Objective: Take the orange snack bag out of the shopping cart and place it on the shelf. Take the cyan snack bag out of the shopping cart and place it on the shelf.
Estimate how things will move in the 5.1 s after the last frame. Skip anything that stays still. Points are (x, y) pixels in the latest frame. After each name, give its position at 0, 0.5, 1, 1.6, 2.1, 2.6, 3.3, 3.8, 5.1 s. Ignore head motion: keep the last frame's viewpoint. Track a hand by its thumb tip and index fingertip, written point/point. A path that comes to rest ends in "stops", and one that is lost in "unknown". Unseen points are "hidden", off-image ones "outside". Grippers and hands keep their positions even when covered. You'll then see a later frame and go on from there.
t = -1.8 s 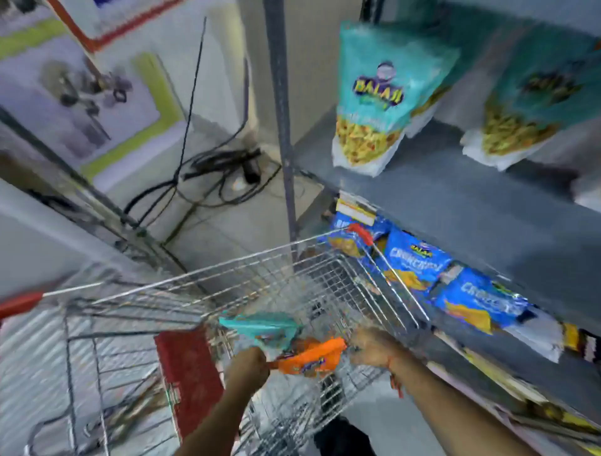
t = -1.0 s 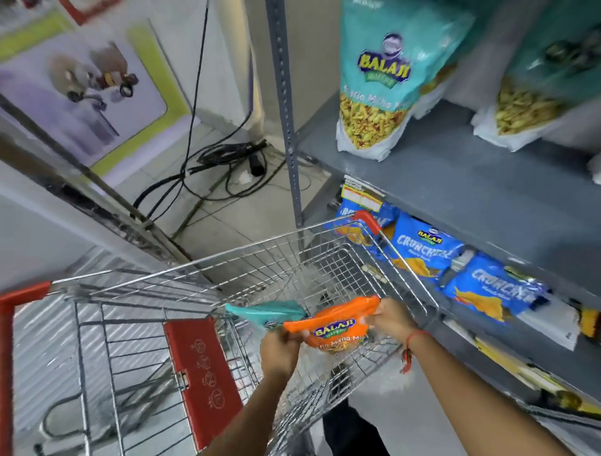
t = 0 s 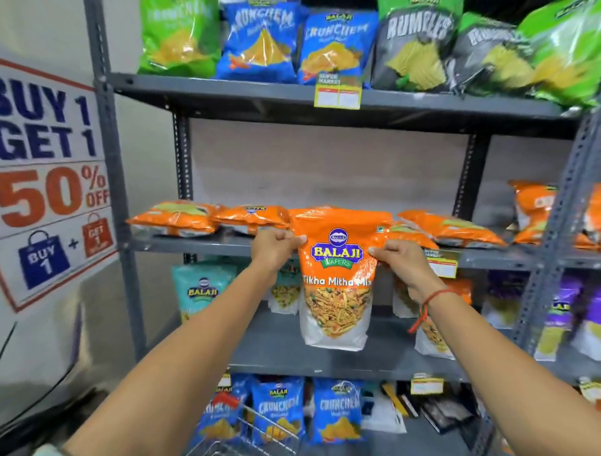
orange Balaji snack bag: (337, 277) (346, 313) (365, 313) stops
cyan Balaji snack bag: outside outside outside outside outside outside outside (261, 345) (288, 312)
left hand: (306, 236)/(301, 244) (324, 280)/(318, 288) (349, 292)/(348, 295) (338, 286)/(335, 285) (207, 330)/(201, 328) outside outside (225, 318)/(210, 332) (266, 286)/(260, 294)
right hand: (367, 249)/(373, 260) (372, 290)/(372, 293) (386, 294)/(385, 300) (384, 286)/(394, 291) (263, 318)/(266, 316) outside outside (290, 318)/(298, 331) (311, 292)/(318, 302)

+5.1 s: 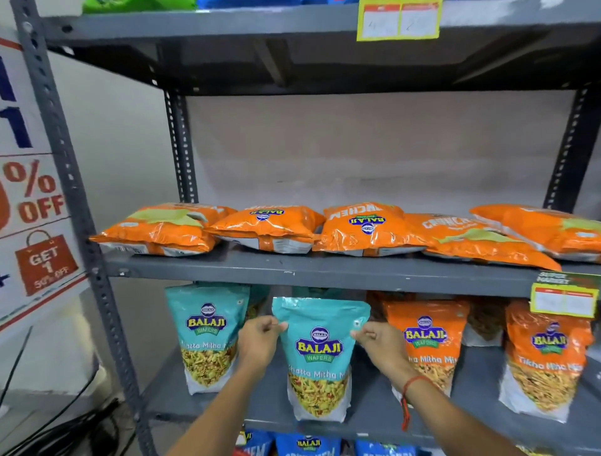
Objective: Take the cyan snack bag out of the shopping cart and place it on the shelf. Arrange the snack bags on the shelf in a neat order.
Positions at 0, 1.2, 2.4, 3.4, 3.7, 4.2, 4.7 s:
orange Balaji snack bag: (427, 346) (427, 346) (420, 355) (412, 350) stops
cyan Balaji snack bag: (319, 357) (319, 341) stops
left hand: (287, 322)/(280, 337) (306, 381)/(294, 358) (417, 397)/(398, 376) (527, 422)/(500, 395) (555, 411)/(509, 390) (512, 421)/(480, 395) (288, 443)/(262, 429)
right hand: (352, 332)/(364, 348) (325, 388)/(329, 368) (441, 403)/(442, 378) (571, 428)/(582, 409) (561, 406)/(567, 389) (563, 418)/(587, 417) (350, 452)/(357, 427)

